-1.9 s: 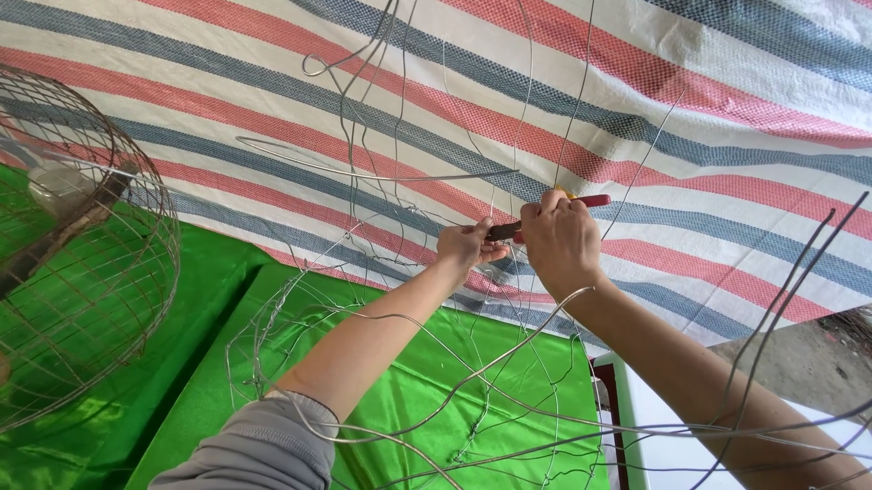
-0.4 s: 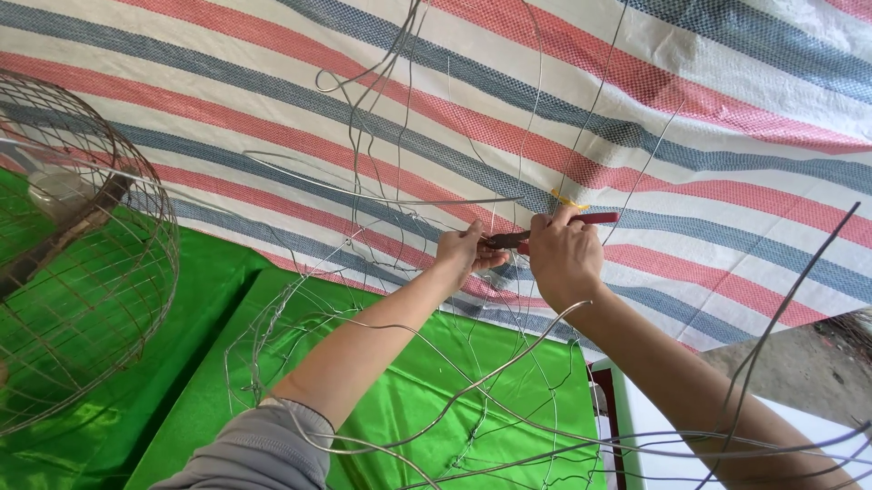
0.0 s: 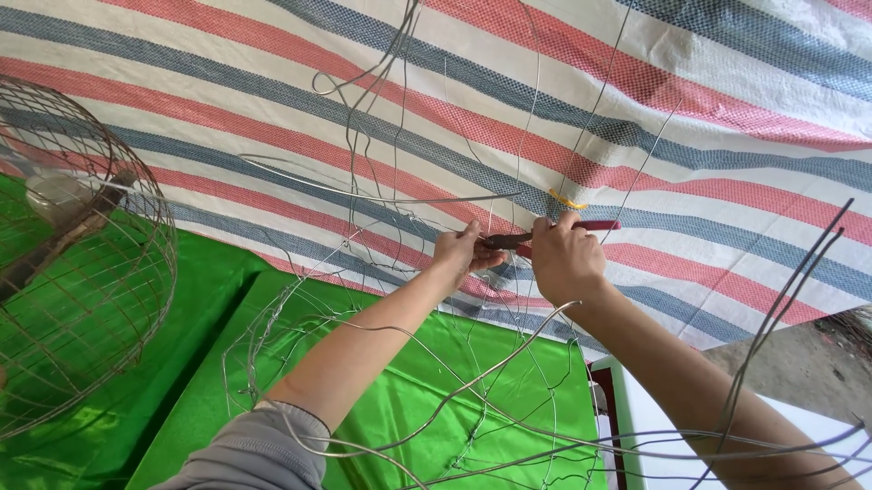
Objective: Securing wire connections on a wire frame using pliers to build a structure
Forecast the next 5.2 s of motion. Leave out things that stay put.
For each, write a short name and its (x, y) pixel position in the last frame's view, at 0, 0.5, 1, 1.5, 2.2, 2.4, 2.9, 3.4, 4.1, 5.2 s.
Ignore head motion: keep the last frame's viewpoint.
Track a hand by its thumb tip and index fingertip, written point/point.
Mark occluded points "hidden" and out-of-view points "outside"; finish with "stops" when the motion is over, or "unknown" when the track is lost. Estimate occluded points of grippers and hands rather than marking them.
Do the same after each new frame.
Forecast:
red-handled pliers: (534, 238) (536, 245) (534, 241) (546, 231) (549, 241) (548, 241) (554, 239) (534, 206) (667, 417) (571, 422)
left hand: (472, 222)/(487, 239) (470, 225)/(487, 241) (471, 223)/(490, 239) (490, 243)/(496, 242) (493, 244)/(497, 239) (492, 243)/(492, 232) (491, 250)/(496, 238) (480, 214)/(480, 223) (486, 240)/(494, 249) (483, 240)/(486, 237)
right hand: (548, 254)/(550, 232) (542, 262)/(551, 240) (546, 256)/(552, 231) (557, 252)/(563, 229) (546, 255)/(560, 246) (535, 257)/(549, 253) (547, 252)/(556, 250) (526, 227)/(519, 206) (665, 422)/(666, 443) (569, 316)/(559, 293)

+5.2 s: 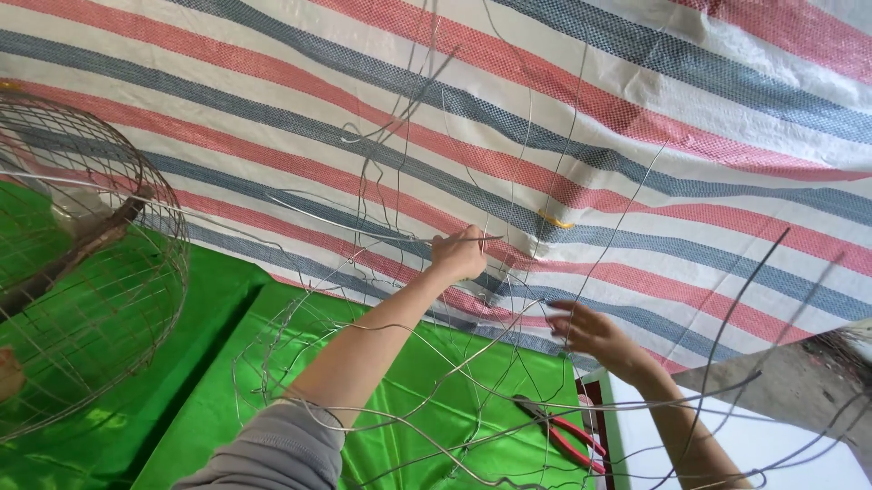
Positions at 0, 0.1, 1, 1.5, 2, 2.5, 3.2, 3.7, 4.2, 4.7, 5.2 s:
left hand: (477, 256)/(479, 253) (479, 261)/(477, 253) (496, 249)/(494, 229) (497, 233)/(489, 197) (501, 222)/(504, 225) (501, 213)/(511, 229) (502, 227)/(504, 224) (498, 213)/(511, 198) (498, 223)/(509, 198) (497, 215)/(504, 195) (500, 214)/(508, 196)
right hand: (556, 325)/(547, 305) (543, 316)/(535, 286) (538, 310)/(528, 295) (538, 311)/(522, 295) (538, 306)/(523, 290) (536, 307)/(524, 293) (530, 307)/(518, 296) (534, 301)/(521, 289) (545, 284)/(528, 283) (593, 257)/(598, 242) (611, 275)/(588, 295)

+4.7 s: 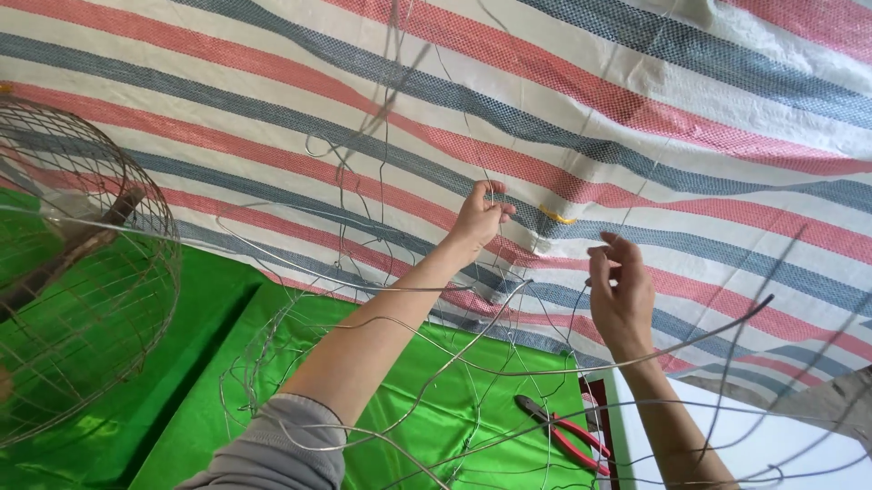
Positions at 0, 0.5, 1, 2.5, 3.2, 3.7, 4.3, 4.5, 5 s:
left hand: (497, 209)/(503, 189) (500, 209)/(507, 189) (496, 208)/(504, 188) (494, 206)/(511, 188) (492, 202)/(506, 182) (483, 212)/(494, 164) (485, 195)/(495, 157) (486, 193)/(498, 154) (495, 187)/(501, 145)
right hand: (596, 252)/(601, 236) (615, 271)/(591, 291) (507, 299)/(486, 264) (477, 261)/(472, 270) (468, 255)/(466, 258) (470, 252)/(468, 262) (472, 256)/(464, 261) stops

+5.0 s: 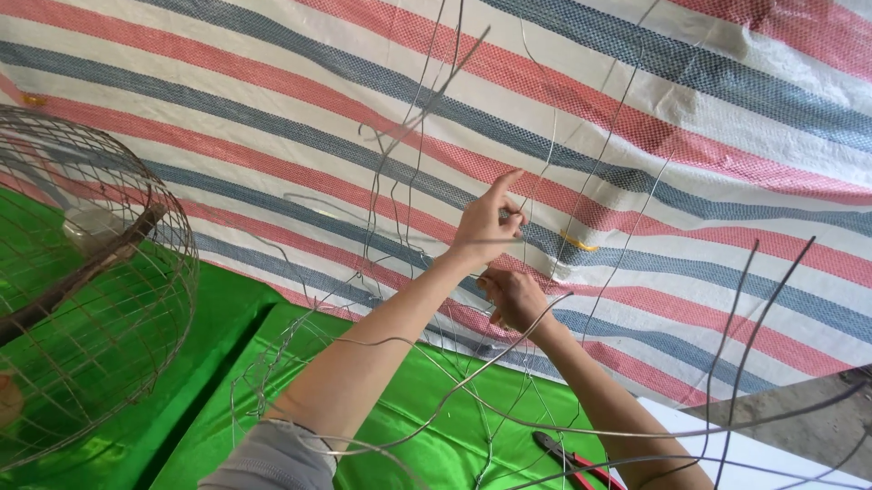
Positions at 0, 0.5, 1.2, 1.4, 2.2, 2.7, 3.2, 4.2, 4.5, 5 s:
silver wire frame: (441, 347) (441, 346) (442, 346) (442, 346) (443, 344) (445, 348) (449, 352) (453, 410) stops
left hand: (515, 215)/(523, 172) (487, 267)/(499, 257) (483, 279)/(488, 277) (485, 277)/(488, 278) (485, 280)/(487, 283) (492, 278)/(501, 268) (499, 285)/(499, 260) outside outside unknown
right hand: (489, 282)/(480, 284) (489, 288)/(483, 293) (488, 292)/(482, 288) (491, 292)/(485, 292) (488, 283)/(483, 275) (488, 292)/(483, 270) (562, 313)/(522, 286) (699, 425)/(668, 409) (727, 389)/(717, 382) outside

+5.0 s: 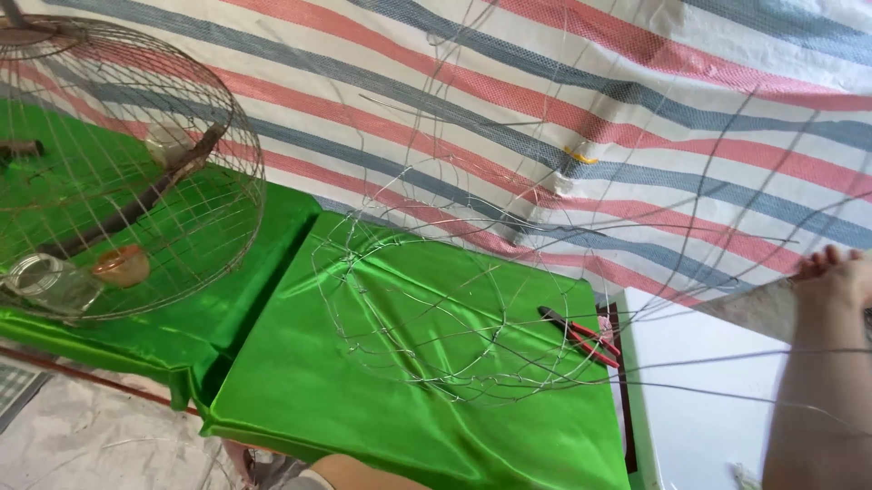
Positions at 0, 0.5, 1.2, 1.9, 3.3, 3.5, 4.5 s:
right hand: (843, 265)/(836, 253) (732, 294)/(721, 277) (620, 303)/(606, 302) (624, 417)/(616, 432) (400, 220)/(396, 220) (384, 214)/(383, 219) (372, 204)/(369, 212)

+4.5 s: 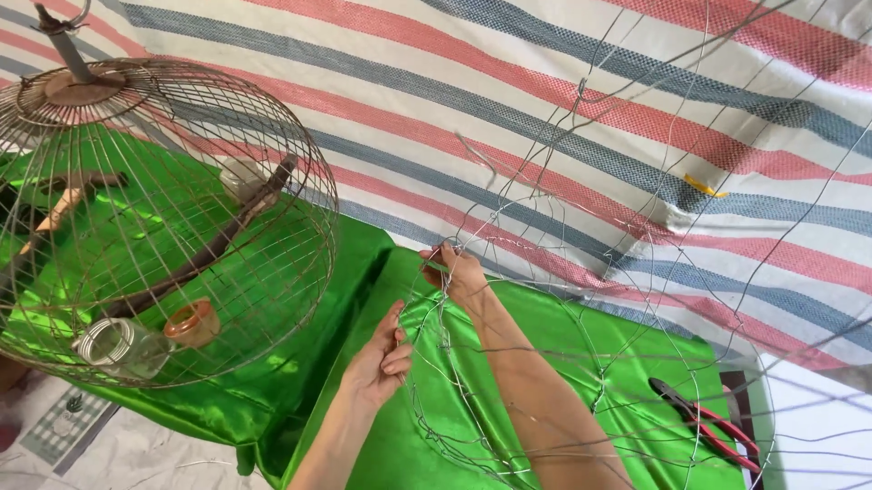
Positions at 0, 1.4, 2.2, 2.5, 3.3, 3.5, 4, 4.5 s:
silver wire frame: (572, 340) (570, 340) (556, 329) (556, 331) (546, 322) stops
left hand: (393, 324)/(401, 307) (392, 306)/(396, 290) (394, 300)/(397, 284) (392, 290)/(396, 282) (459, 245)/(462, 236) (479, 248)/(480, 236) (495, 243)/(494, 245) (492, 241)/(499, 248)
right hand: (443, 243)/(439, 251) (443, 243)/(434, 244) (496, 283)/(497, 274) (512, 319)/(504, 310) (542, 275)/(555, 242) (527, 260)/(558, 228) (520, 252)/(545, 229) (524, 246)/(544, 232)

